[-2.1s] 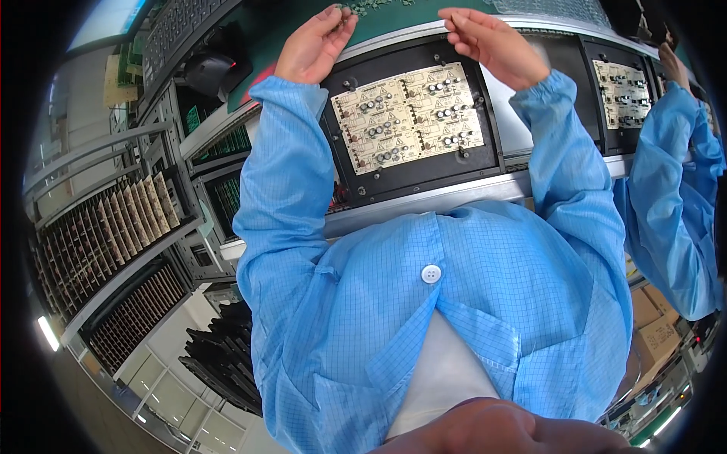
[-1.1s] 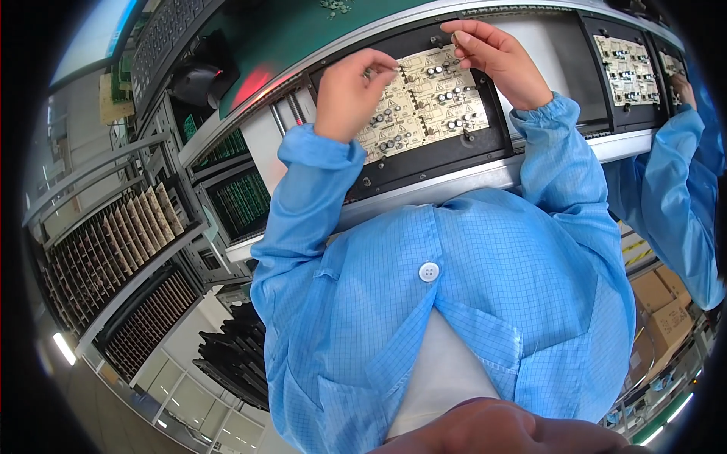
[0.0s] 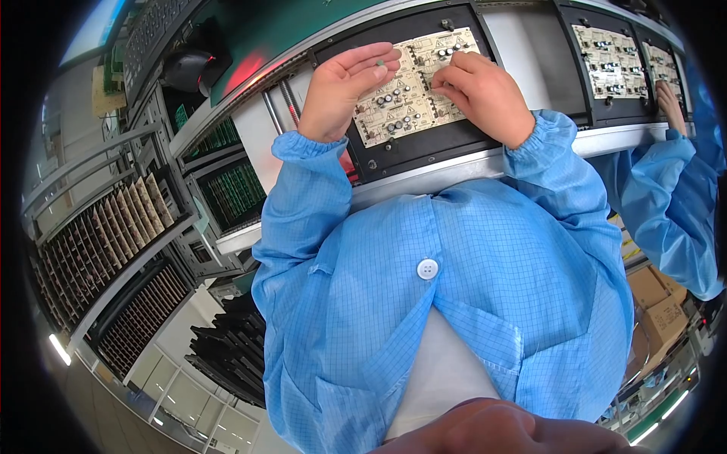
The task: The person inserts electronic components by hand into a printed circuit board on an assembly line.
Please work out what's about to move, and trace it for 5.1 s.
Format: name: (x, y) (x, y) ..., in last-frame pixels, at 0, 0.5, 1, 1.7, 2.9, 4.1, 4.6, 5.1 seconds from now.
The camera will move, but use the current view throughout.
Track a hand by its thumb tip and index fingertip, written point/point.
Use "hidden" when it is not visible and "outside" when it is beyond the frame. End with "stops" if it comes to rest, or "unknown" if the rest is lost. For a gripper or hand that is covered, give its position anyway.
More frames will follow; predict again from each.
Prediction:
cream circuit board panel: (416, 86) (416, 86) (416, 86) (416, 86) (416, 86) (416, 86) (416, 86) (488, 77)
black board carrier tray: (427, 143) (427, 143) (427, 143) (427, 143) (427, 143) (427, 143) (427, 143) (475, 139)
small green components: (382, 65) (412, 81) (458, 109) hidden (381, 76) (404, 62) hidden hidden
left hand: (386, 66)/(388, 46) (404, 83)/(404, 76) (453, 112)/(454, 104) (463, 114)/(471, 109) (379, 83)/(377, 69) (397, 69)/(399, 61) (409, 68)/(415, 64) (414, 23)/outside
right hand: (441, 90)/(442, 82) (450, 89)/(452, 82) (491, 53)/(475, 30) (514, 35)/(505, 20) (418, 94)/(420, 89) (472, 87)/(477, 78) (480, 77)/(488, 75) (461, 95)/(454, 87)

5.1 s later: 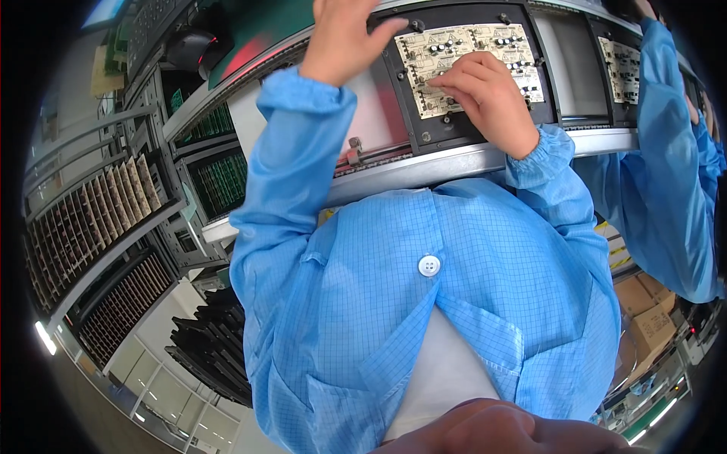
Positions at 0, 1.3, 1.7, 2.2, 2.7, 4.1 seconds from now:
cream circuit board panel: (468, 62) (485, 50) (487, 58) stops
black board carrier tray: (457, 129) (456, 113) (525, 97) (503, 111) stops
black board carrier tray: hidden (206, 395) (206, 383) (274, 141) (320, 107) (326, 101)
left hand: (402, 15)/outside (199, 276)/(186, 277) (208, 357)/(193, 373) (306, 176)/(312, 147) (275, 145)/(242, 137) (200, 182)/(203, 158)
right hand: (447, 89)/(439, 80) (427, 96)/(422, 87) (400, 116)/(392, 110) (393, 163)/(368, 147) (421, 144)/(412, 137) (424, 132)/(421, 129)

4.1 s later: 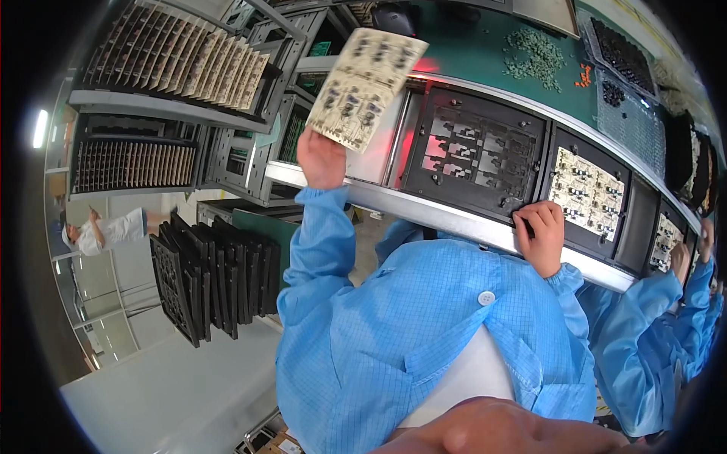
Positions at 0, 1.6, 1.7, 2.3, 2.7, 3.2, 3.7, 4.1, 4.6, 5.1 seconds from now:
black board carrier tray: (477, 151) (476, 155) (477, 156) (466, 195) stops
cream circuit board panel: (366, 89) (408, 68) (408, 69) (466, 137) (485, 152) stops
left hand: (310, 126)/(326, 109) (358, 46)/(370, 52) (356, 46)/(368, 52) (411, 94)/(421, 96) (425, 142)/(427, 118) (439, 172)/(447, 160) (427, 137)/(429, 110) (446, 113)/(455, 99) (454, 117)/(460, 108) (471, 82)/(468, 66)
right hand: (520, 220)/(522, 216) (513, 198)/(515, 193) (511, 199)/(513, 193) (517, 187)/(521, 161) (528, 203)/(536, 182) (515, 201)/(522, 191) (514, 189)/(522, 193) (532, 174)/(535, 169) (530, 138)/(528, 126) (529, 128)/(528, 120)

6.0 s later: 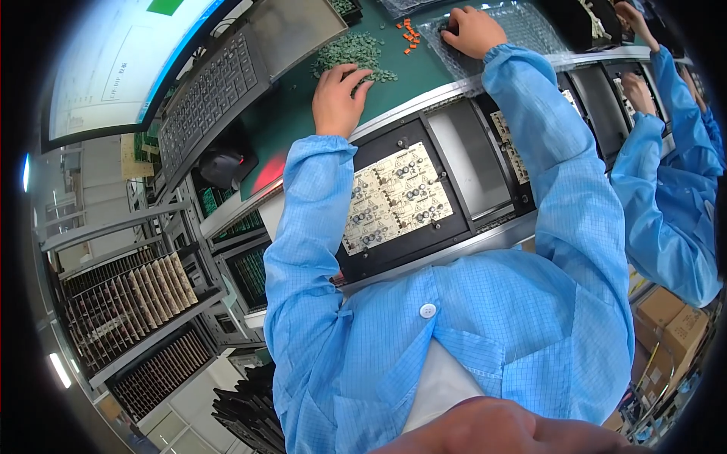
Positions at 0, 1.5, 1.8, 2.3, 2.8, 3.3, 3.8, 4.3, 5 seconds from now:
clear bubble wrap sheet: (500, 32) (500, 32) (500, 32) (473, 45) (495, 21) outside outside outside outside
left hand: (369, 83)/(367, 70) (354, 88)/(351, 83) (352, 88)/(347, 84) (424, 70)/(407, 51) (427, 50)/(416, 31) outside outside (383, 5)/outside (422, 94)/(427, 70)
right hand: (445, 29)/(456, 22) (465, 28)/(468, 27) (460, 42)/(464, 38) (527, 38)/(546, 31) (553, 12)/(554, 7) outside outside outside outside

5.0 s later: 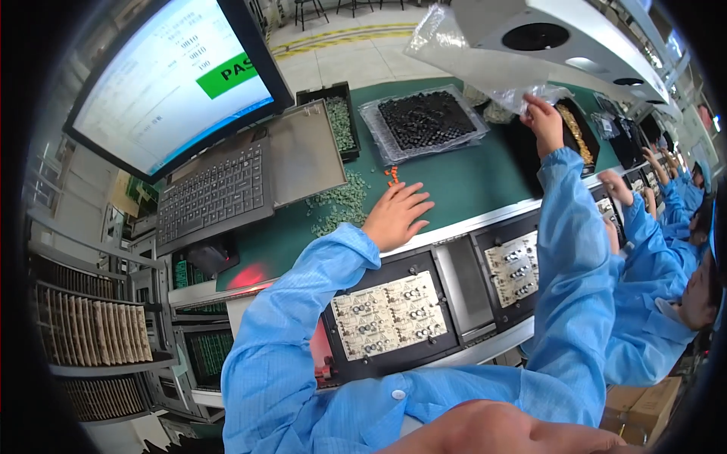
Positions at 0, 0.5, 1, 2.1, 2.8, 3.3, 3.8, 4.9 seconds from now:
clear bubble wrap sheet: (477, 62) (467, 51) (510, 67) hidden hidden hidden hidden hidden
bubble wrap sheet full of black capacitors: (425, 120) (425, 120) (425, 120) (425, 120) (425, 131) (427, 122) (424, 126) (452, 199)
left hand: (424, 223)/(431, 202) (429, 241)/(434, 211) (424, 240)/(431, 218) (414, 235)/(417, 215) (389, 205)/(387, 183) (387, 156)/(370, 150) (378, 145)/(374, 147) (403, 230)/(403, 227)
right hand: (527, 104)/(524, 92) (477, 55)/(486, 56) (495, 63)/(501, 68) (486, 129)/(491, 135) (478, 143)/(474, 150) (466, 120)/(476, 118) (468, 118)/(471, 113) (499, 191)/(504, 192)

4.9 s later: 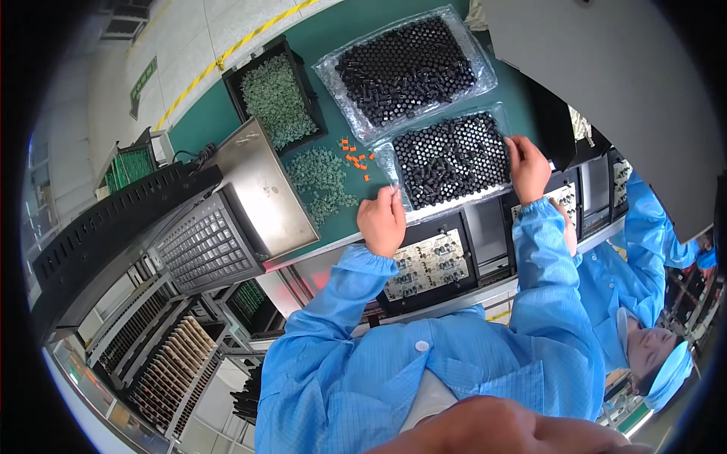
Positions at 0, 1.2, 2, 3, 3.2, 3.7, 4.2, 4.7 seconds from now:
black board carrier tray: (432, 295) (423, 297) (421, 278) (424, 270) stops
cream circuit board panel: (425, 264) (437, 253) (429, 256) (419, 252) stops
bubble wrap sheet full of black capacitors: (450, 160) (478, 93) stops
left hand: (397, 193)/(396, 189) (390, 300)/(395, 292) (376, 272)/(378, 259) (416, 301)/(415, 292) (385, 197)/(379, 185) (363, 148)/(363, 138) (363, 152)/(365, 145) (353, 152)/(353, 148)
right hand: (509, 139)/(515, 138) (435, 305)/(424, 298) (427, 293)/(426, 295) (391, 135)/(399, 126) (393, 131)/(401, 123) (400, 125)/(404, 119) (400, 122)/(402, 120) (390, 131)/(388, 125)

